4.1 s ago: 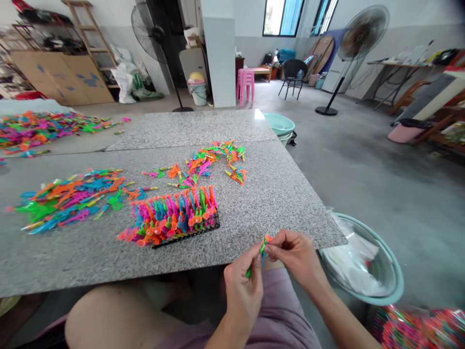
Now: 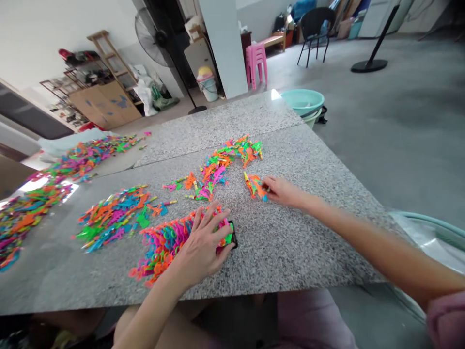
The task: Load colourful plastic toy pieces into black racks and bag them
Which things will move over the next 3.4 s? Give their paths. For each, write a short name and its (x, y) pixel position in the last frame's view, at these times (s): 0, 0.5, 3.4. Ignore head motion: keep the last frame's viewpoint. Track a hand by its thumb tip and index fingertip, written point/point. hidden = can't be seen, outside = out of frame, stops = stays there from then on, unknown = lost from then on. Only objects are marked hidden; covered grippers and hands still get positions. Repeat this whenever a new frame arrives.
blue and orange toy gun: (260, 191) (236, 212) hidden
left hand: (227, 242)/(234, 235) (230, 239)/(231, 235) (236, 219)/(229, 231)
right hand: (265, 195)/(261, 194) (229, 218)/(225, 216) (341, 185)/(337, 187)

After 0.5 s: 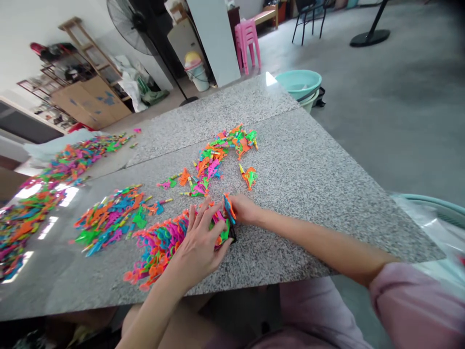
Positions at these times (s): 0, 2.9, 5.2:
black rack full of colourful toys: (182, 242) (182, 242) (276, 337)
clear plastic bag: hidden (297, 179) (215, 238)
left hand: (225, 237)/(226, 232) (225, 221)/(218, 233) unknown
right hand: (225, 214)/(220, 212) (339, 175)/(335, 177) (256, 250)/(259, 243)

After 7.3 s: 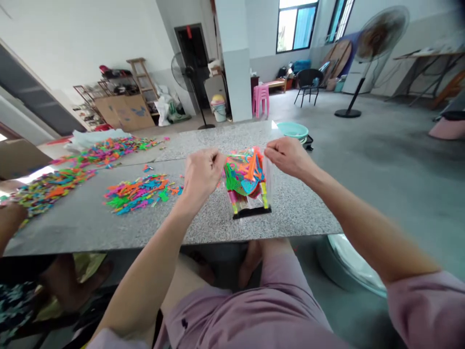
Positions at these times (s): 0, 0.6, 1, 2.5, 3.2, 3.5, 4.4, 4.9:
black rack full of colourful toys: (246, 182) (210, 217) hidden hidden hidden hidden hidden hidden
clear plastic bag: (246, 179) (206, 206) hidden hidden hidden hidden hidden hidden
orange and green toy gun: (246, 177) (246, 177) (246, 177) (246, 177) (246, 177) (246, 177) (222, 202) (215, 214)
left hand: (219, 157)/(212, 170) (118, 163)/(151, 170) unknown
right hand: (266, 148)/(279, 157) (213, 150)/(227, 164) outside (265, 254)/(266, 255) (272, 218)/(270, 218) (253, 180)/(244, 178) (216, 218)/(221, 214) (219, 227)/(220, 219)

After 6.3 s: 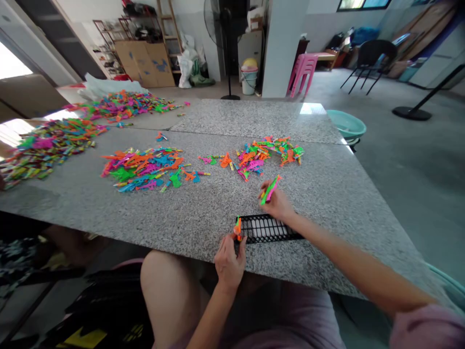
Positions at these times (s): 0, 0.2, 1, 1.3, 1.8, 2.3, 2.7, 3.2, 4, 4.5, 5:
green and pink toy gun: (270, 190) (267, 211) (238, 213) (237, 214) (237, 214) (237, 214) (237, 214) (237, 214) hidden hidden hidden
green and pink toy gun: hidden hidden hidden hidden (239, 189) (240, 188) (271, 218) (242, 224) (236, 217) (236, 217) hidden
pink toy gun: hidden hidden hidden (256, 166) (256, 166) (256, 166) (256, 166) (256, 166) (255, 176) (250, 200) (243, 210)
left hand: (244, 239)/(239, 234) (243, 240)/(242, 234) (243, 241)/(242, 236) (242, 241)/(241, 234) (229, 235)/(233, 220) (235, 214)/(243, 209) (236, 216)/(242, 202) (239, 210)/(243, 199) (242, 215)/(237, 198) (242, 215)/(235, 198) (242, 213)/(241, 203)
right hand: (260, 199)/(256, 192) (252, 221)/(250, 216) (239, 218)/(237, 220) (242, 191)/(237, 185) (239, 183)/(238, 186) (242, 180)/(240, 183) (252, 232)/(253, 230) (242, 239)/(243, 229) (260, 172)/(253, 169) (245, 211)/(243, 204) (237, 218)/(236, 214)

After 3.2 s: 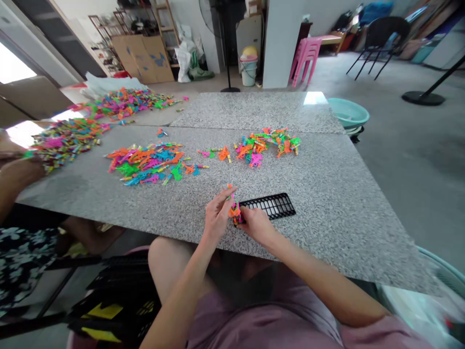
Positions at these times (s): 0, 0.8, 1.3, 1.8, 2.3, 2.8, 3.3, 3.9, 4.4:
pink toy gun: (255, 159) (252, 169) (244, 192) (236, 200) stops
green toy gun: hidden hidden hidden hidden (248, 161) (252, 170) (259, 165) (247, 209) (241, 210)
right hand: (239, 227)/(239, 218) (256, 165)/(250, 162) (241, 201)/(239, 195) (233, 208)/(233, 204) (251, 188)/(246, 189) (257, 172)/(249, 168) (268, 172)/(264, 172) (246, 220)/(246, 216) (260, 174)/(255, 173)

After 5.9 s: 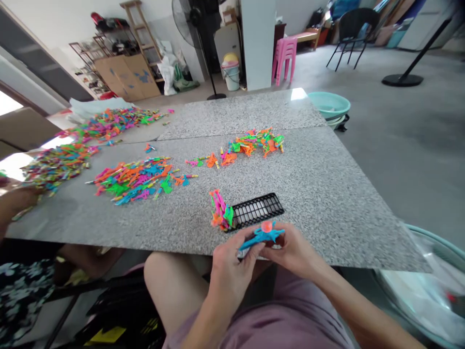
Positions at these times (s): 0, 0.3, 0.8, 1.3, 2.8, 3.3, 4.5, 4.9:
blue toy gun: (262, 238) (267, 250) (270, 246) (269, 239) (276, 247) (267, 206) (221, 195) (215, 194)
left hand: (262, 246)/(262, 231) (269, 258)/(271, 269) (265, 254)/(271, 252) (260, 248)/(267, 250) (276, 244)/(271, 242) (232, 215)/(234, 206) (223, 218)/(233, 206) (223, 223)/(234, 213)
right hand: (254, 253)/(258, 251) (268, 254)/(275, 253) (266, 246)/(277, 256) (261, 241)/(270, 250) (282, 223)/(283, 248) (260, 213)/(256, 213) (229, 210)/(225, 207) (223, 154)/(218, 155)

